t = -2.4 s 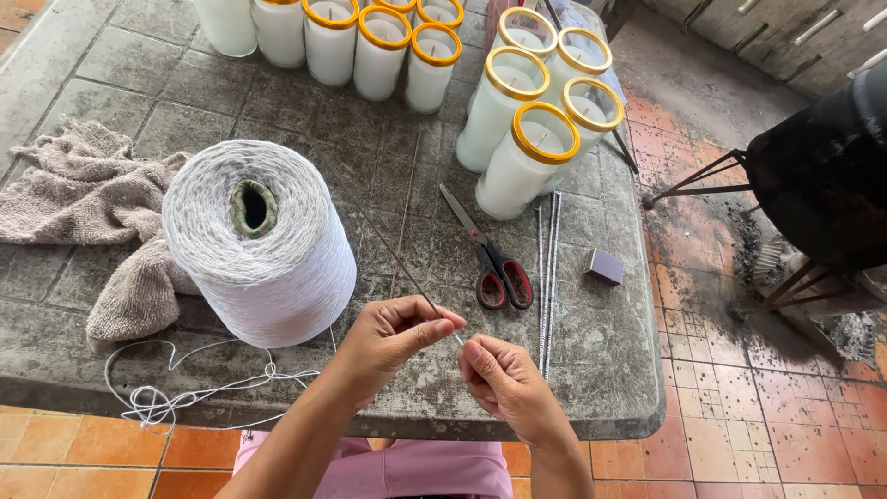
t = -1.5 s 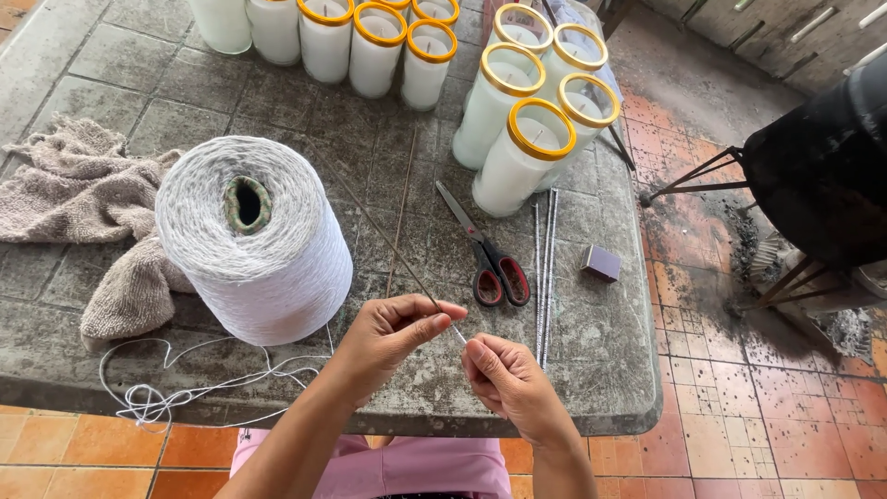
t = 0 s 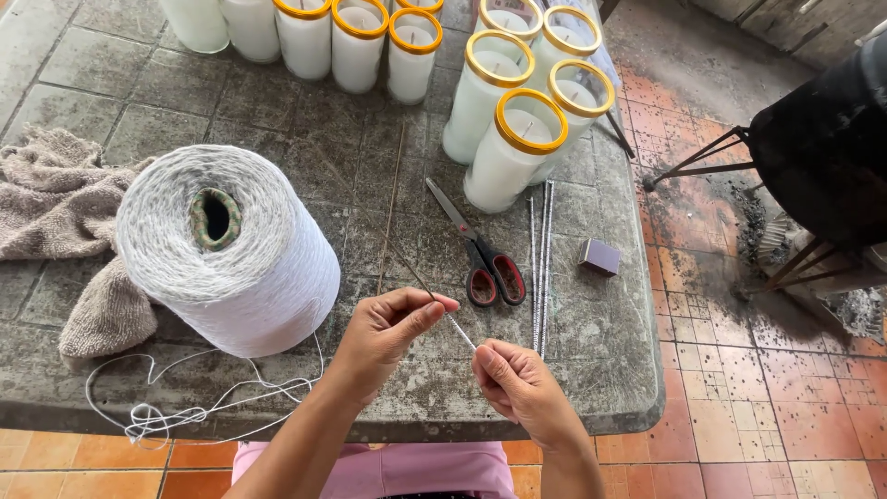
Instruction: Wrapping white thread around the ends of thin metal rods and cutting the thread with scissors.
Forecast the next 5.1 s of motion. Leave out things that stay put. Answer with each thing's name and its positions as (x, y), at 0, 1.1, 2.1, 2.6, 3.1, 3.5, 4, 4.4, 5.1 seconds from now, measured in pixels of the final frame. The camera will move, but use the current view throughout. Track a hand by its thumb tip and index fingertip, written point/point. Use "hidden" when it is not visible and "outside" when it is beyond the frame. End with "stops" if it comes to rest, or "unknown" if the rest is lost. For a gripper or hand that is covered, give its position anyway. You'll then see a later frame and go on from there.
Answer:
thin metal rod: (452, 320) (453, 324) (439, 325) (434, 329) (441, 332) stops
loose white thread: (215, 406) (225, 410) (249, 400) (254, 401) stops
left hand: (443, 310)/(452, 307) (450, 329)/(454, 323) (437, 346)/(455, 301) (436, 338)/(448, 336) (433, 335)/(437, 323) (435, 331)/(442, 324) (430, 330)/(430, 323) (435, 328)/(427, 333) (435, 326)/(440, 320)
right hand: (481, 352)/(483, 383) (465, 338)/(454, 360) (450, 343)/(446, 365) (441, 350)/(450, 357) (442, 344)/(433, 349) (453, 338)/(439, 362) (445, 345)/(444, 354) (434, 353)/(444, 345) (449, 339)/(437, 353)

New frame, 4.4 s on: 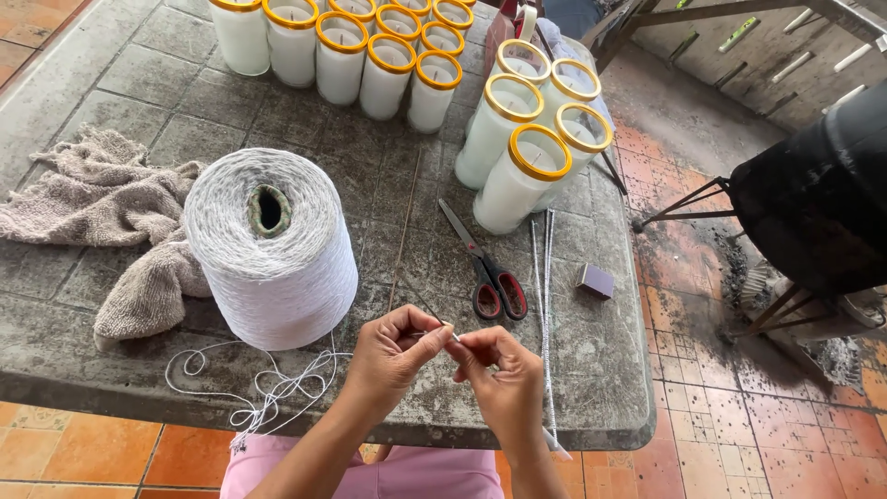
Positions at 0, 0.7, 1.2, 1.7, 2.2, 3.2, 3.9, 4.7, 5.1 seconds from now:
left hand: (448, 333)/(439, 338) (448, 331)/(452, 326) (442, 331)/(449, 324) (448, 336)/(446, 335) (451, 331)/(457, 328) (449, 329)/(462, 333) (468, 336)/(446, 349) (437, 327)/(447, 319) (433, 330)/(437, 325)
right hand: (447, 355)/(456, 349) (461, 343)/(448, 356) (462, 343)/(445, 361) (454, 347)/(454, 350) (457, 339)/(443, 339) (460, 341)/(435, 322) (461, 349)/(462, 357) (456, 337)/(437, 360) (436, 340)/(437, 351)

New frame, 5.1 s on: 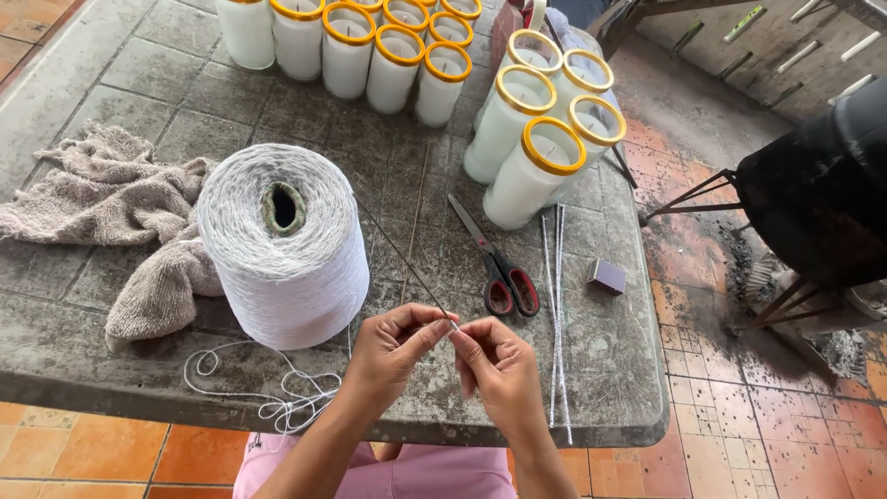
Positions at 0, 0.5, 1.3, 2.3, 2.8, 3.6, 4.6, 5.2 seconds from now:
thin metal rod: (460, 334) (470, 337) (464, 344) (474, 348) (471, 349) (481, 352) stops
loose white thread: (288, 402) (299, 394) (305, 392) (310, 389) (309, 389) (312, 390) (316, 384) (313, 382)
left hand: (448, 327)/(452, 322) (465, 333)/(455, 336) (466, 334)/(447, 339) (467, 335)/(458, 340) (465, 330)/(447, 341) (472, 344)/(481, 345) (464, 334)/(467, 323) (461, 329)/(473, 331)
right hand: (452, 337)/(452, 349) (471, 340)/(459, 364) (467, 344)/(458, 366) (475, 347)/(473, 376) (470, 349)/(464, 377) (482, 353)/(480, 384) stops

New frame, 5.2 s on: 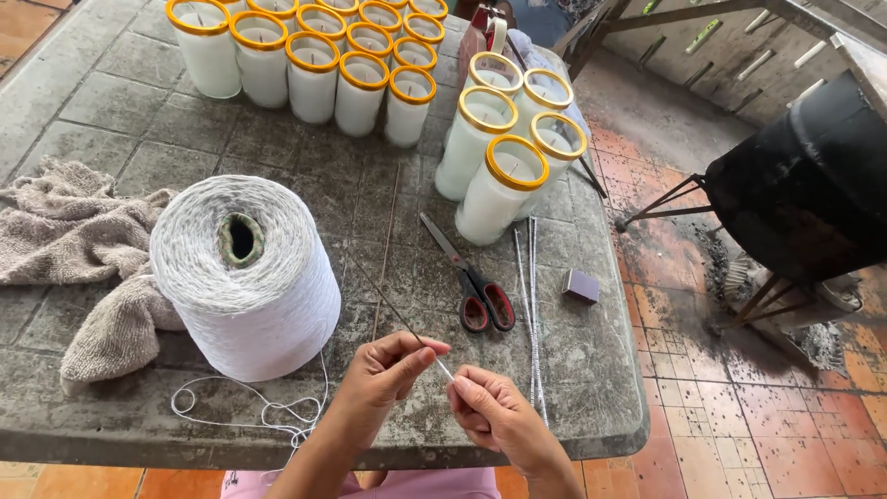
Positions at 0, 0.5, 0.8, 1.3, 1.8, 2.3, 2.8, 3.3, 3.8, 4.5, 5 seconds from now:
left hand: (432, 353)/(444, 354) (435, 352)/(444, 355) (429, 357)/(442, 325) (428, 351)/(446, 323) (428, 349)/(441, 344) (428, 349)/(443, 348) (425, 345)/(425, 354) (436, 364)/(436, 364) (424, 363)/(425, 362) (428, 362)/(431, 357) (429, 355)/(440, 351)
right hand: (454, 380)/(458, 410) (458, 384)/(464, 413) (460, 386)/(466, 414) (464, 387)/(472, 418) (464, 388)/(471, 418) (466, 388)/(474, 418) (460, 395)/(468, 421) (445, 376)/(444, 386) (436, 374)/(437, 370) (445, 368)/(434, 397) (441, 369)/(428, 374)

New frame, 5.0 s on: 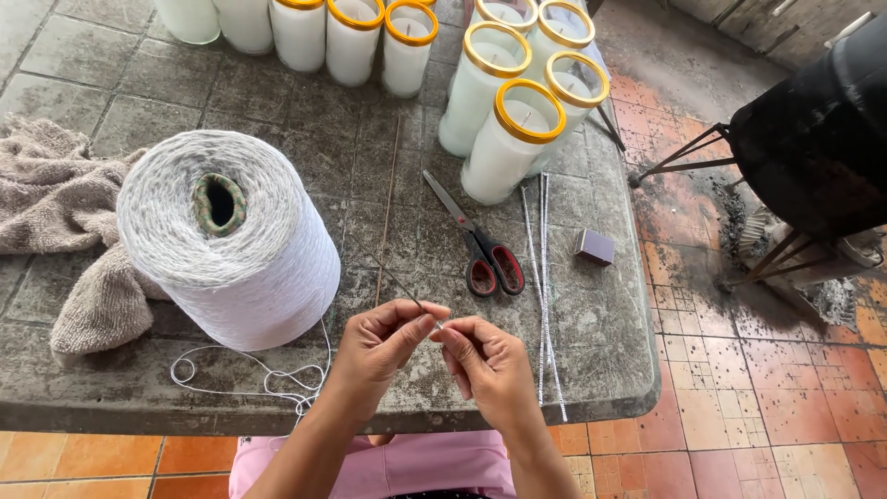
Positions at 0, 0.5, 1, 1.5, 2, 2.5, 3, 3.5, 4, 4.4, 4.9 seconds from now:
thin metal rod: (466, 352) (461, 366) (465, 368) (461, 366) (461, 371) (469, 375) (471, 379) (475, 376) (495, 369) (498, 362) (559, 325)
loose white thread: (279, 383) (278, 383) (279, 385) (278, 388) (277, 391) (284, 389) (281, 389) (282, 387) (282, 388) (280, 388) (303, 428)
left hand: (433, 321)/(444, 316) (433, 329)/(411, 341) (437, 333)/(416, 341) (425, 335)/(404, 335) (412, 338)/(410, 323) (404, 339)/(422, 313) (397, 335)/(422, 294) (397, 332)/(414, 306) (434, 330)/(424, 333) (429, 337)/(437, 335) (420, 310)/(410, 309)
right hand: (445, 335)/(432, 340) (439, 351)/(429, 369) (444, 353)/(441, 385) (445, 354)/(445, 387) (449, 360)/(449, 393) (457, 365)/(461, 398) (458, 367)/(466, 401) (464, 364)/(472, 397) (439, 348)/(449, 341) (453, 344)/(441, 350) (473, 344)/(461, 352)

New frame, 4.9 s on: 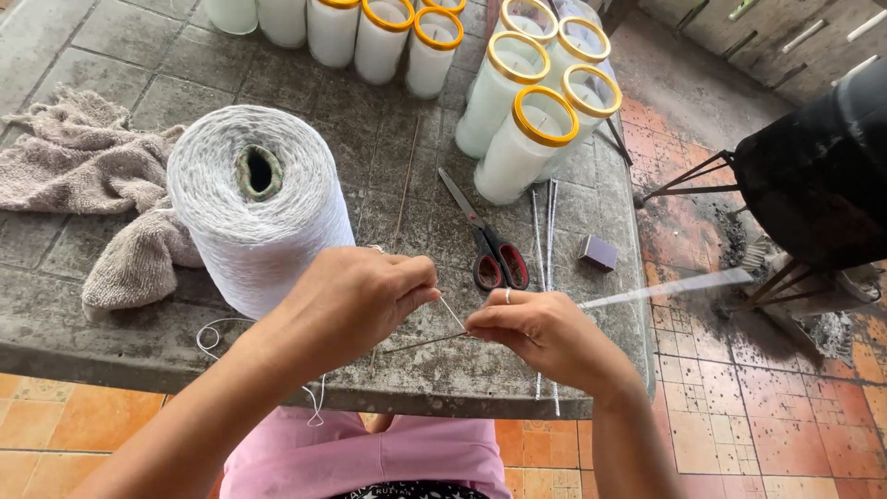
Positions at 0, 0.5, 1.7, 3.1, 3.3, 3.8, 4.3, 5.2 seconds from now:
thin metal rod: (561, 310) (576, 306) (587, 296) (553, 297) (567, 301) (573, 304) (537, 313) (566, 312)
loose white thread: (316, 388) (319, 379) (308, 357) (322, 331) (311, 391) (326, 333) (322, 385) (321, 393)
left hand: (431, 288)/(422, 287) (438, 264)/(438, 279) (483, 303)/(490, 329) (448, 359)/(455, 371) (450, 295)/(453, 316) (465, 353)/(469, 366) (436, 306)/(447, 301) (437, 282)/(447, 293)
right hand: (479, 324)/(467, 331) (468, 331)/(462, 338) (523, 285)/(511, 273) (489, 317)/(481, 324) (474, 322)/(472, 332) (482, 307)/(479, 319) (464, 337)/(460, 350) (471, 330)/(463, 343)

